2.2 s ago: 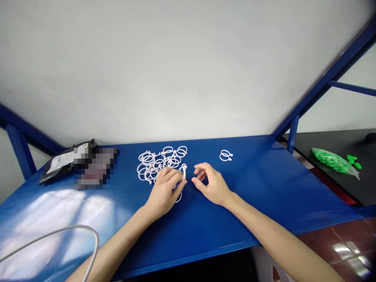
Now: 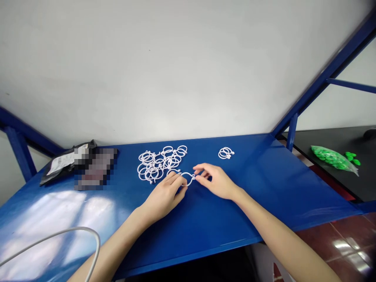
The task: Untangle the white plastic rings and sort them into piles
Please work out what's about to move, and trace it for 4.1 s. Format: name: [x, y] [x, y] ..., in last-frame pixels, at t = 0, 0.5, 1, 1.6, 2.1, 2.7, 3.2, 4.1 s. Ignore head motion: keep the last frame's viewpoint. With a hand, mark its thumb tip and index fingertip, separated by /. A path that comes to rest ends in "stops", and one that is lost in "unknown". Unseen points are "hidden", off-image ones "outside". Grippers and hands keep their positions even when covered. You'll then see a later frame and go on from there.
white plastic ring: [186, 179] [187, 180] [188, 179] [194, 168] [224, 149] hidden hidden hidden
white plastic ring: [173, 175] [173, 175] [173, 175] [173, 175] [176, 171] [183, 185] [184, 185] [192, 172]
left hand: [185, 185]/[186, 190] [188, 188]/[189, 190] [186, 186]/[189, 189] [177, 179]/[175, 178] [177, 176]/[176, 179] [180, 175]/[183, 179] [178, 175]/[183, 176] [167, 169]/[168, 170]
right hand: [197, 176]/[194, 170] [195, 180]/[189, 177] [196, 179]/[190, 177] [202, 168]/[198, 167] [229, 152]/[228, 150] [191, 185]/[185, 180] [192, 185]/[188, 185] [197, 174]/[194, 176]

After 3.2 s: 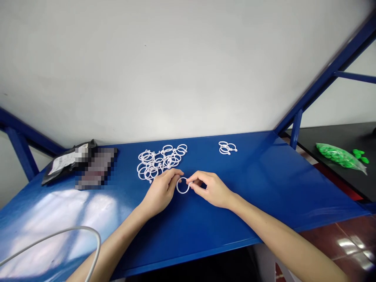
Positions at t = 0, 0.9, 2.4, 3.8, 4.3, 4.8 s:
white plastic ring: [183, 185] [191, 172] [221, 151] stops
white plastic ring: hidden hidden [182, 183] [171, 170] [178, 170] [178, 170]
white plastic ring: hidden hidden [181, 183] [170, 173] [177, 174] [177, 174]
white plastic ring: hidden hidden [184, 183] [171, 162] [181, 172] [181, 172]
left hand: [177, 174]/[182, 175] [167, 168]/[167, 169] [177, 180]/[185, 172] [168, 160]/[166, 163] [175, 171]/[175, 162] [187, 186]/[187, 173]
right hand: [191, 184]/[187, 184] [197, 173]/[194, 175] [191, 182]/[185, 180] [193, 178]/[188, 176] [194, 174]/[190, 174] [193, 178]/[187, 177]

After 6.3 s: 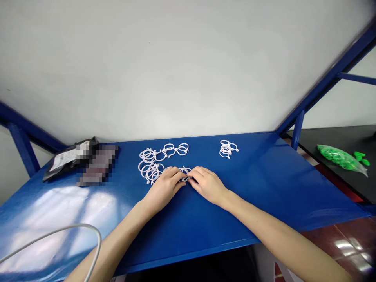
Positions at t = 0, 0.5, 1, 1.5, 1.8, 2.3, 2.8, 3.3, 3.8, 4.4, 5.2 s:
white plastic ring: [185, 173] [190, 168] [189, 174] [188, 174] [189, 175] [223, 148] hidden hidden hidden hidden hidden
white plastic ring: [183, 174] [181, 170] [184, 171] [184, 175] [184, 175] [184, 175] [183, 178] [186, 183] [184, 190] [195, 168] [224, 146]
white plastic ring: [187, 173] [190, 175] [191, 175] [194, 177] [194, 177] [194, 177] [194, 177] [194, 177] [194, 177] [194, 177] [175, 170]
left hand: [185, 180]/[186, 179] [180, 173]/[183, 170] [183, 174]/[181, 169] [189, 182]/[186, 169] [190, 187]/[186, 167] [184, 182]/[194, 180] [187, 178]/[189, 180] [183, 177]/[183, 178] [185, 180]/[182, 178] [183, 177]/[187, 173] [177, 167]/[179, 170]
right hand: [189, 180]/[186, 177] [198, 168]/[194, 167] [195, 175]/[189, 173] [197, 174]/[192, 172] [197, 174]/[192, 175] [229, 147]/[226, 145] [193, 183]/[189, 176] [191, 187]/[189, 182] [191, 187]/[185, 186] [202, 169]/[199, 167] [228, 149]/[230, 142]

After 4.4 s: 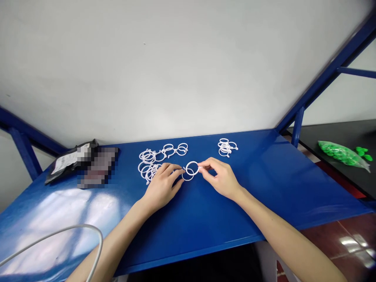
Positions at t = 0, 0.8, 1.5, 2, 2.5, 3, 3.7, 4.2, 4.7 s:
white plastic ring: [192, 168] [223, 145] [219, 145] [219, 145] hidden hidden hidden hidden hidden
white plastic ring: [187, 174] [174, 169] [181, 177] [192, 165] [208, 150] [213, 151] stops
white plastic ring: hidden hidden [169, 173] [169, 173] [169, 173] [176, 168] [183, 175] [198, 160] [213, 147]
left hand: [183, 177]/[186, 173] [176, 168]/[178, 170] [185, 173]/[190, 176] [158, 159]/[162, 158] [172, 178]/[172, 177] [176, 173]/[177, 174] [189, 182]/[187, 182] [162, 166]/[163, 164] [165, 169]/[165, 172]
right hand: [201, 169]/[198, 167] [228, 148]/[229, 141] [191, 184]/[179, 183] [201, 169]/[192, 165] [213, 153]/[207, 151] [220, 148]/[216, 144] [191, 179]/[184, 176] [206, 162]/[201, 161] [221, 149]/[215, 147]

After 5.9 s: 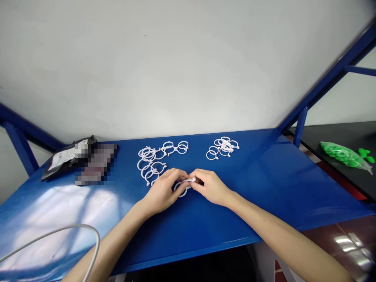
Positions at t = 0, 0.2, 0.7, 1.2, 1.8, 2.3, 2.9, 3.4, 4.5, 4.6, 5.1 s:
white plastic ring: [188, 180] [190, 180] [191, 179] [188, 171] [194, 163] [213, 150] [213, 151] [213, 151] hidden hidden hidden
white plastic ring: [180, 189] [184, 186] [170, 172] [173, 175] [175, 178] [175, 178] [183, 180] [186, 176] [204, 155] [209, 150] [215, 150]
left hand: [185, 181]/[188, 180] [180, 182]/[191, 181] [171, 166]/[173, 170] [175, 171]/[177, 168] [176, 173]/[178, 172] [173, 171]/[174, 172] [185, 179]/[185, 178] [186, 184]/[193, 180] [176, 166]/[177, 163] [177, 161]/[178, 159] [183, 159]/[185, 161]
right hand: [187, 183]/[188, 185] [188, 181]/[188, 180] [191, 179]/[186, 178] [195, 173]/[186, 169] [202, 164]/[198, 163] [219, 151]/[214, 150] [187, 175]/[187, 186] [191, 177]/[187, 174] [210, 155]/[207, 154] [215, 151]/[210, 150] [221, 149]/[217, 143]

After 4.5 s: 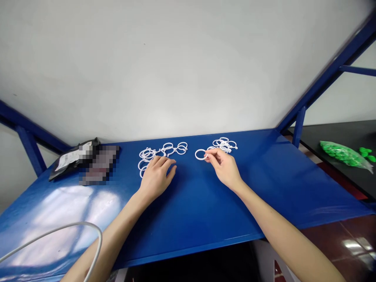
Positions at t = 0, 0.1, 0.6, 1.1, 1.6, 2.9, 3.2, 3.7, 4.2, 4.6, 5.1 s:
white plastic ring: [201, 154] [206, 150] [212, 150] [210, 150] [210, 150] [210, 150] [210, 150] hidden hidden hidden hidden
white plastic ring: [181, 150] [181, 150] [182, 154] [189, 168] [187, 169] [188, 176] [188, 175] [224, 148] hidden hidden hidden
white plastic ring: [182, 146] [182, 146] [182, 146] [182, 146] [182, 146] [182, 146] [182, 146] [182, 146] [192, 170] [189, 173] [188, 177]
left hand: [175, 165]/[176, 163] [175, 161]/[177, 159] [182, 159]/[183, 161] [190, 169]/[189, 173] [185, 166]/[190, 172] [180, 177]/[190, 174] [181, 175]/[189, 173] [185, 152]/[186, 150] [195, 178]/[193, 179] [196, 177]/[189, 177] [193, 183]/[195, 168]
right hand: [208, 154]/[204, 154] [212, 151]/[208, 150] [218, 149]/[215, 143] [191, 170]/[190, 173] [195, 169]/[193, 167] [194, 173]/[190, 172] [192, 172]/[190, 172] [223, 146]/[222, 144] [200, 170]/[195, 163] [192, 178]/[187, 174] [193, 176]/[186, 175]

